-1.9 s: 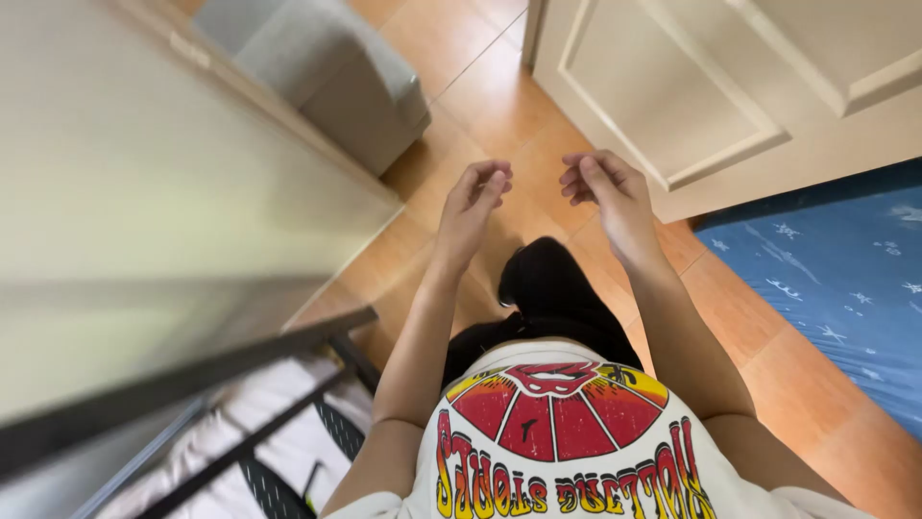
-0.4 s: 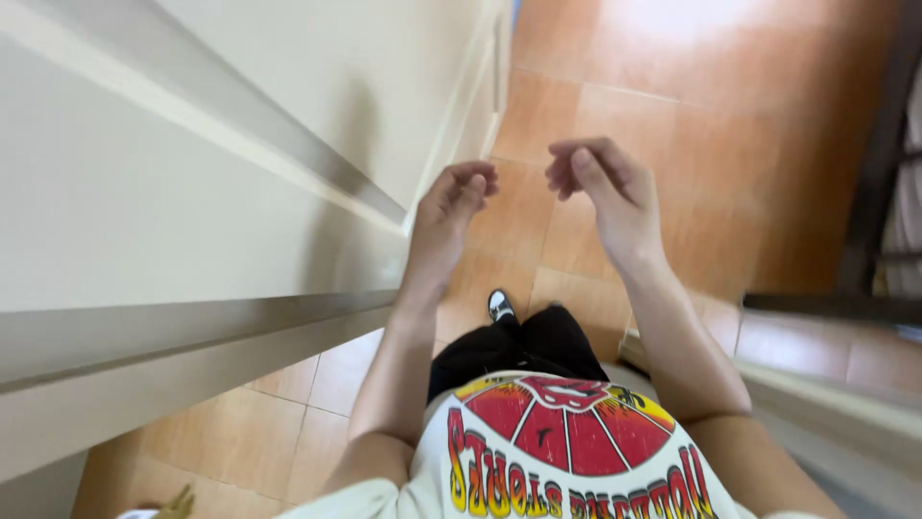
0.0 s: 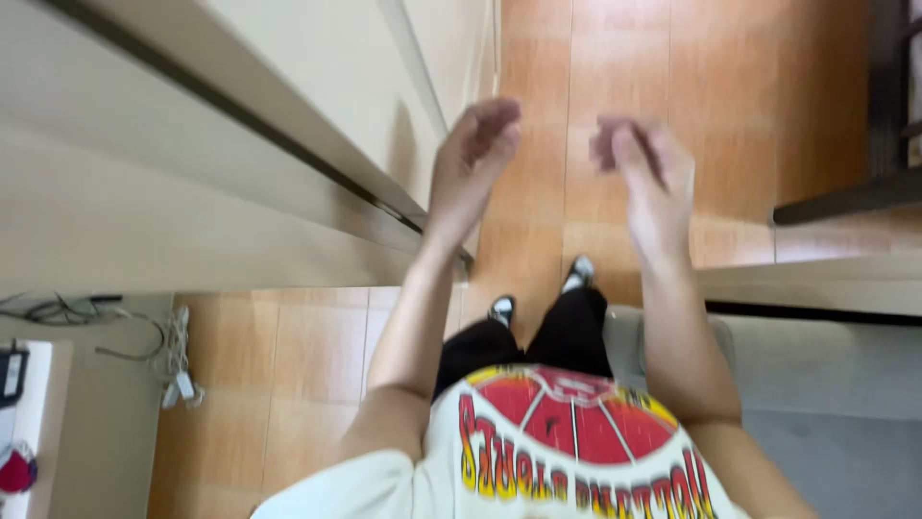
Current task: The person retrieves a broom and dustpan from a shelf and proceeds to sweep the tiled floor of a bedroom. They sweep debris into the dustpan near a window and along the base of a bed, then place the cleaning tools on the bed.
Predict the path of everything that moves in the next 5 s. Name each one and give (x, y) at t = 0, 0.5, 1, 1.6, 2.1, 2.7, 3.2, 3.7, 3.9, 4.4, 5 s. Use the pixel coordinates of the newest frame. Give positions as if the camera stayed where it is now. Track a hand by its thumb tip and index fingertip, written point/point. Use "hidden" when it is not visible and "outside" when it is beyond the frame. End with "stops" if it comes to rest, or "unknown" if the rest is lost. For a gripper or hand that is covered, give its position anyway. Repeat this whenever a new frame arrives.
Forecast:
left hand: (518, 146)/(517, 120) (391, 400)/(408, 368) outside outside outside outside outside outside outside outside outside
right hand: (624, 133)/(605, 125) (480, 392)/(464, 373) outside outside outside outside outside outside outside outside outside

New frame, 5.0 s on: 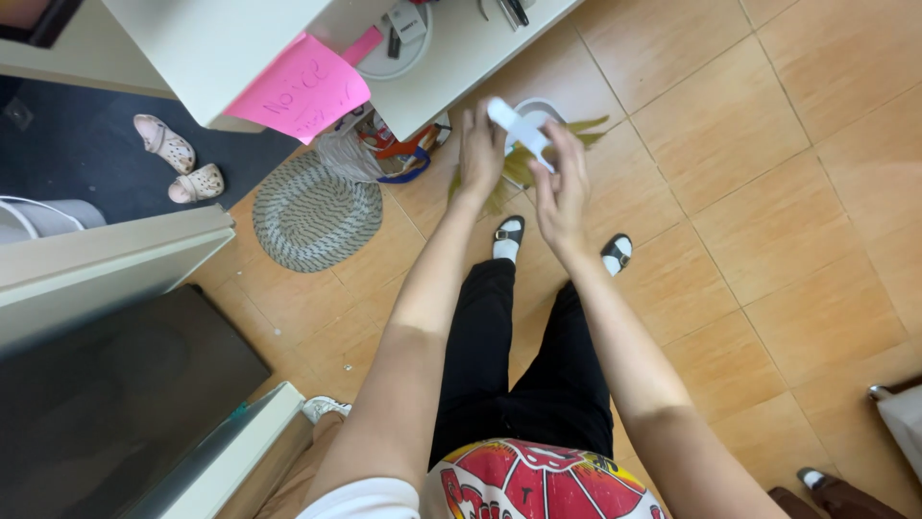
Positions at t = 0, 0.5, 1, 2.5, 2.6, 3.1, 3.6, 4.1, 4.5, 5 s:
straw broom with green handle: (511, 169) (495, 172) (544, 178) outside outside outside outside outside outside outside
white long-handled dustpan: (530, 124) (517, 140) (563, 169) outside outside outside outside outside outside outside
left hand: (504, 119)/(490, 97) (523, 197)/(514, 189) (582, 231)/(579, 222) outside outside outside outside outside outside outside
right hand: (530, 153)/(539, 122) (514, 189)/(504, 186) (597, 253)/(587, 254) outside outside outside outside outside outside outside

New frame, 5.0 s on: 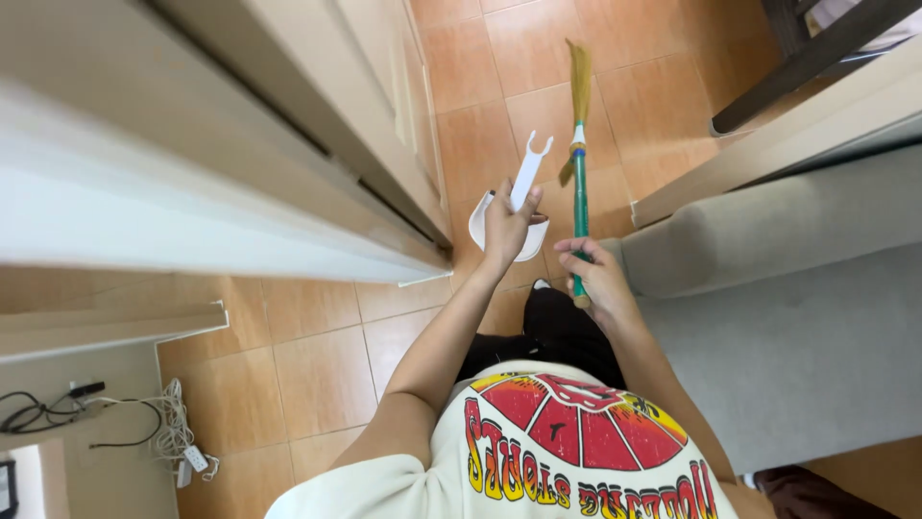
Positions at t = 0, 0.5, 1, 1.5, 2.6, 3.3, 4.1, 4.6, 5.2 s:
straw broom with green handle: (579, 157) outside outside outside outside outside outside outside outside
white long-handled dustpan: (493, 221) (546, 62) outside outside outside outside outside outside outside
left hand: (538, 187)/(531, 190) (542, 7)/(527, 23) outside outside outside outside outside outside outside
right hand: (563, 258)/(559, 250) (583, 51)/(578, 50) outside outside outside outside outside outside outside

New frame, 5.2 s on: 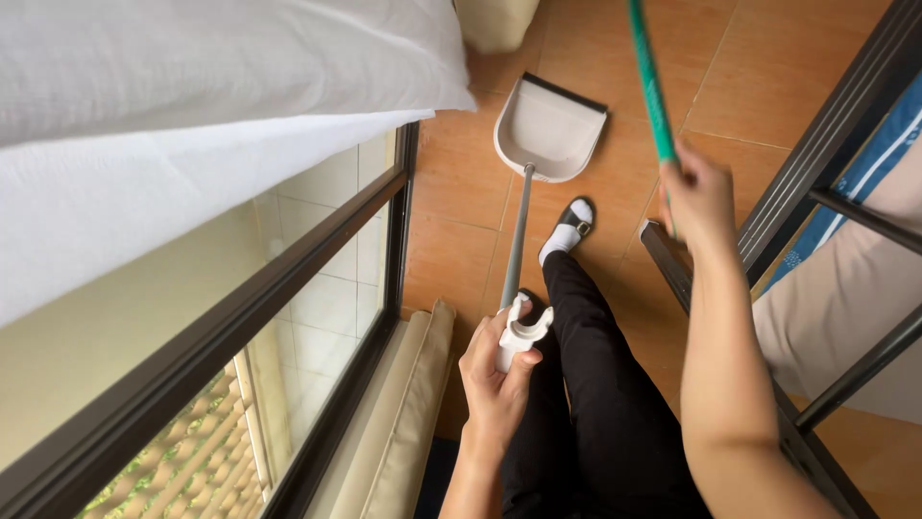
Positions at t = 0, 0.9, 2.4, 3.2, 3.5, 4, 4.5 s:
straw broom with green handle: (644, 58) (543, 207) (468, 279) (520, 276) (528, 232) (514, 270) (464, 300)
white long-handled dustpan: (539, 153) (422, 358) (421, 401) (417, 427) (441, 410) (444, 404) (430, 405)
left hand: (544, 352)/(519, 305) (430, 503)/(418, 464) (429, 506)/(419, 483) outside/(436, 500) (446, 508)/(437, 484) (454, 499)/(443, 474) (432, 496)/(425, 473)
right hand: (662, 162)/(664, 140) (550, 263)/(553, 251) (546, 383)/(545, 359) (595, 383)/(593, 352) (560, 319)/(563, 299) (576, 396)/(580, 360) (538, 378)/(535, 350)

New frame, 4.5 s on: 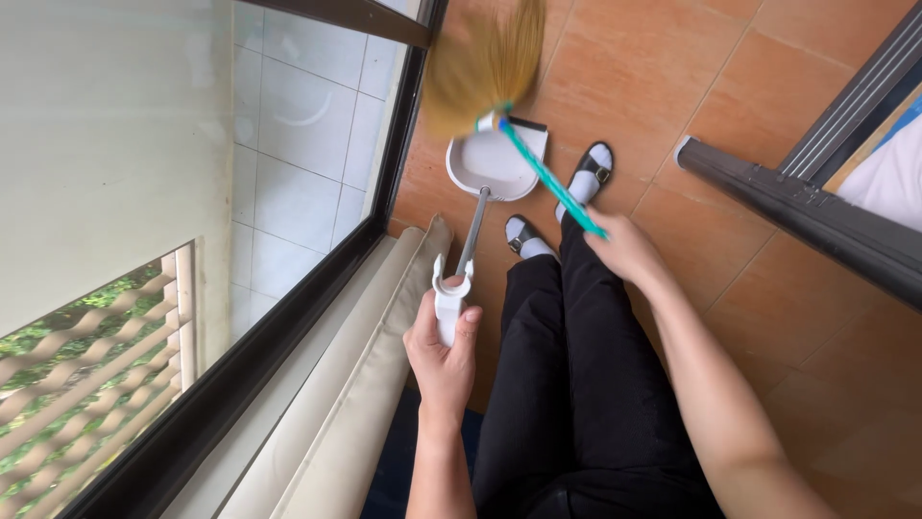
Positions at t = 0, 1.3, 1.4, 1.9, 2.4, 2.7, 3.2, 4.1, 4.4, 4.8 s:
straw broom with green handle: (509, 130) (484, 36) (494, 78) (485, 106) (463, 222) (454, 208) (504, 275) (538, 344) (539, 351) (506, 441)
white long-handled dustpan: (490, 177) (411, 261) (415, 267) (412, 339) (433, 408) (451, 412) (491, 437) (553, 515) (551, 518) outside
left hand: (476, 304)/(463, 285) (476, 398)/(459, 377) (485, 395)/(468, 375) (473, 423)/(455, 411) (480, 481)/(463, 470) (494, 483)/(477, 475) outside/(528, 517) outside outside outside
right hand: (587, 236)/(585, 205) (584, 167)/(584, 123) (570, 175)/(567, 138) (587, 165)/(570, 123) (631, 262)/(615, 226) (525, 240)/(513, 216) (680, 307)/(658, 272) (680, 380)/(658, 354) (627, 369)/(613, 352) (660, 467)/(630, 440)

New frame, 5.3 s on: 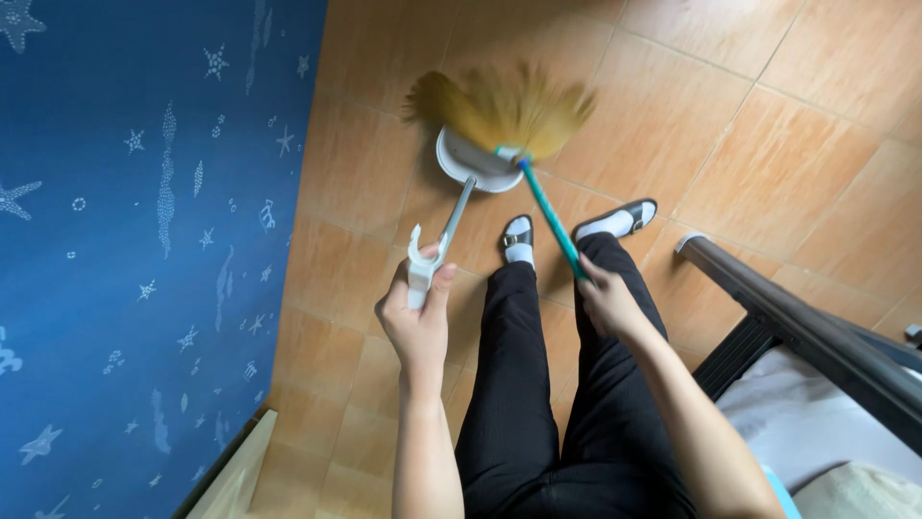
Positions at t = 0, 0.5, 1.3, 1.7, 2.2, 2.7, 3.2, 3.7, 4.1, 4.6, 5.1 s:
straw broom with green handle: (527, 170) (584, 7) outside outside outside (352, 16) (485, 20) (397, 133) (557, 151) (384, 231) (477, 195)
white long-handled dustpan: (474, 172) (407, 178) (276, 92) outside outside outside (212, 39) (272, 93) (282, 148) (320, 240) (301, 258)
left hand: (446, 262)/(432, 250) (335, 307)/(320, 292) (233, 190)/(223, 175) (157, 55)/(142, 40) (110, 14)/(103, 8) (138, 53)/(136, 66) (137, 155)/(166, 152) (171, 180)/(184, 183) (203, 271)/(202, 249) (233, 295)/(232, 285) (221, 338)/(222, 334)
right hand: (583, 283)/(576, 256) (617, 92)/(615, 69) (609, 147)/(612, 124) outside/(483, 8) (410, 122)/(431, 104) (375, 118)/(370, 143) (482, 174)/(495, 159) (401, 255)/(414, 237) (523, 246)/(521, 247) (416, 349)/(422, 327) (472, 244)/(472, 242)

